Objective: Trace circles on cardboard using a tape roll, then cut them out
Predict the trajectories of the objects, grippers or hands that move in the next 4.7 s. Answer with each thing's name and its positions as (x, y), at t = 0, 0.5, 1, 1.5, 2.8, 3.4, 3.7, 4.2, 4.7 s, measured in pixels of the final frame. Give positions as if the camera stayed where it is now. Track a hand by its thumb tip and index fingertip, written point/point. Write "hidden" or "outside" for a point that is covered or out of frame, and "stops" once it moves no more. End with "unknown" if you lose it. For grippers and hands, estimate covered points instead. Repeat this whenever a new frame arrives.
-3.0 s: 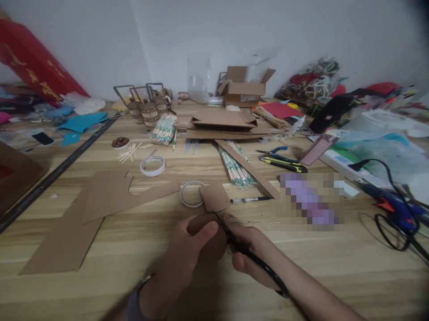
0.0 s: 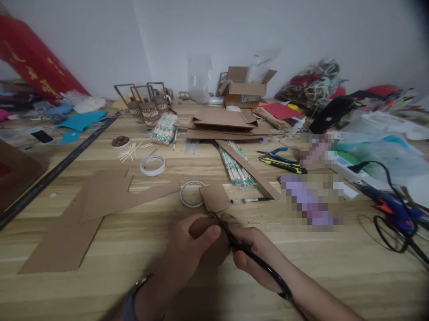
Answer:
round brown cardboard cutout: (210, 240) (211, 241) (211, 242) (211, 242) (213, 247) (214, 249) (213, 247) (208, 238) (210, 240)
left hand: (220, 226)/(218, 227) (221, 225)/(218, 226) (222, 227)/(219, 228) (223, 229)/(222, 231) (228, 237)/(225, 243) (231, 241)/(229, 243) (228, 240)/(224, 237) (221, 227)/(217, 221) (223, 231)/(220, 226)
right hand: (238, 261)/(234, 258) (236, 259)/(236, 260) (237, 264)/(230, 256) (232, 260)/(236, 261) (230, 271)/(238, 265) (237, 271)/(230, 268) (232, 266)/(231, 264) (223, 260)/(224, 252) (230, 268)/(220, 250)

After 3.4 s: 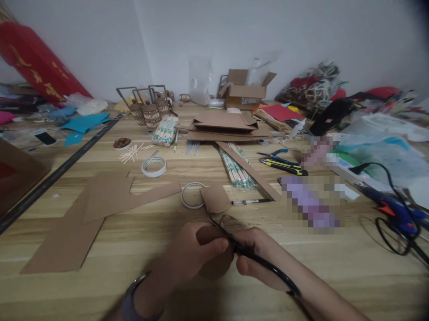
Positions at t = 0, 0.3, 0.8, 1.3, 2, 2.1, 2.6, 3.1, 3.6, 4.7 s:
round brown cardboard cutout: (214, 250) (214, 248) (209, 239) (211, 240) (211, 241) (211, 241) (211, 241) (209, 239) (211, 239) (211, 242)
left hand: (232, 242)/(230, 244) (228, 240)/(224, 238) (222, 227)/(218, 222) (224, 231)/(221, 226) (223, 233)/(220, 231) (223, 233)/(220, 231) (223, 234)/(219, 232) (219, 229)/(217, 229) (221, 231)/(219, 234) (223, 234)/(219, 236)
right hand: (237, 271)/(231, 268) (233, 266)/(232, 265) (224, 260)/(224, 253) (230, 268)/(221, 251) (216, 270)/(221, 256) (215, 268)/(222, 257) (224, 267)/(230, 262) (229, 270)/(230, 260) (226, 272)/(223, 259) (228, 279)/(228, 262)

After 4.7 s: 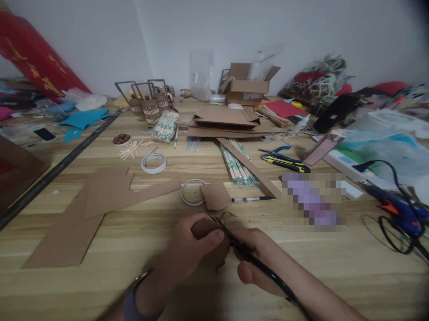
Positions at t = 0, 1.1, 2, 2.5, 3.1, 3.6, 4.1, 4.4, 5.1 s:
black scissors: (251, 257) (249, 257) (248, 256) (252, 256) (249, 257) (253, 238) (263, 238) (258, 238) (257, 236)
round brown cardboard cutout: (211, 240) (211, 241) (211, 241) (211, 241) (211, 240) (218, 235) (219, 233) (219, 240) (220, 234)
left hand: (223, 231)/(219, 233) (222, 231)/(218, 233) (222, 231)/(218, 231) (222, 231)/(218, 233) (221, 230)/(217, 232) (215, 240)/(229, 221) (224, 239)/(224, 233) (211, 241)/(225, 244) (228, 243)/(220, 240)
right hand: (228, 278)/(228, 260) (234, 270)/(230, 262) (238, 273)/(232, 263) (223, 269)/(232, 260) (223, 270)/(228, 259) (227, 234)/(226, 228) (233, 230)/(236, 230) (232, 229)/(230, 231) (233, 231)/(241, 238)

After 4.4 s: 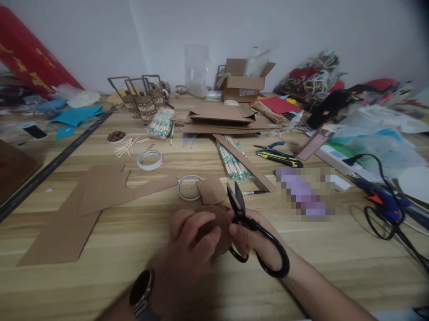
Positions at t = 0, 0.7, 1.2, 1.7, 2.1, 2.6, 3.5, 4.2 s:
black scissors: (251, 228) (251, 227) (248, 226) (240, 240) (240, 244) (239, 247) (242, 246) (241, 250)
round brown cardboard cutout: (214, 231) (215, 227) (206, 225) (202, 220) (203, 222) (204, 224) (203, 223) (204, 227)
left hand: (206, 232)/(220, 235) (223, 234)/(215, 232) (221, 222)/(222, 216) (215, 223)/(207, 221) (221, 223)/(212, 221) (221, 227)/(210, 223) (220, 224)/(208, 224) (224, 233)/(210, 230)
right hand: (226, 221)/(225, 223) (227, 223)/(236, 229) (218, 227)/(231, 224) (211, 254)/(218, 229) (208, 260)/(217, 234) (208, 261)/(222, 241) (211, 275)/(218, 237) (209, 282)/(224, 247)

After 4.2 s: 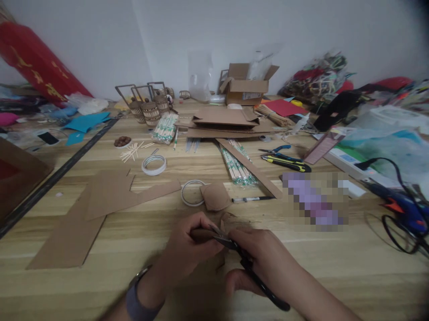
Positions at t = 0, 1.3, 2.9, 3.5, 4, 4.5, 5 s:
black scissors: (246, 261) (248, 259) (243, 266) stops
round brown cardboard cutout: (207, 235) (208, 238) (206, 245) (205, 245) (205, 245) (208, 248) (207, 250)
left hand: (228, 242)/(214, 238) (226, 244)/(215, 243) (220, 261)/(211, 253) (215, 262)/(207, 256) (215, 262)/(206, 257) (214, 261)/(204, 257) (214, 262)/(206, 260)
right hand: (212, 295)/(228, 257) (219, 297)/(228, 251) (219, 314)/(235, 262) (214, 306)/(235, 263) (215, 304)/(235, 263) (216, 313)/(232, 263) (211, 304)/(232, 264)

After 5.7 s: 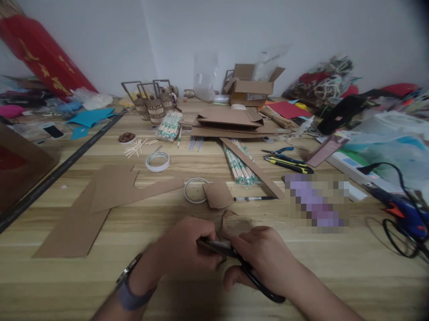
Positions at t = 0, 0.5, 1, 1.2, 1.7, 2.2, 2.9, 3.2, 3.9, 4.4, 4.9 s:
black scissors: (241, 262) (255, 238) (255, 232) (251, 233) (258, 233) (258, 237) (245, 246) (247, 249) (249, 253) (247, 256) (247, 256)
round brown cardboard cutout: (211, 245) (218, 232) (227, 244) (224, 241) (218, 227) (222, 242) (209, 224) (208, 224) (206, 227) stops
left hand: (217, 259)/(207, 256) (220, 220)/(217, 223) (229, 257)/(224, 236) (234, 250)/(231, 246) (225, 230)/(215, 218) (232, 243)/(221, 238) (219, 227)/(211, 226) (218, 227)/(215, 223) (217, 231)/(215, 232) (216, 234)/(214, 236) (216, 236)/(214, 237)
right hand: (214, 286)/(236, 260) (229, 234)/(235, 238) (229, 228)/(235, 231) (228, 226)/(233, 233) (230, 226)/(234, 230) (230, 224)/(236, 233) (213, 265)/(229, 239) (215, 273)/(226, 240) (217, 275)/(235, 251) (217, 274)/(235, 249) (218, 265)/(237, 250)

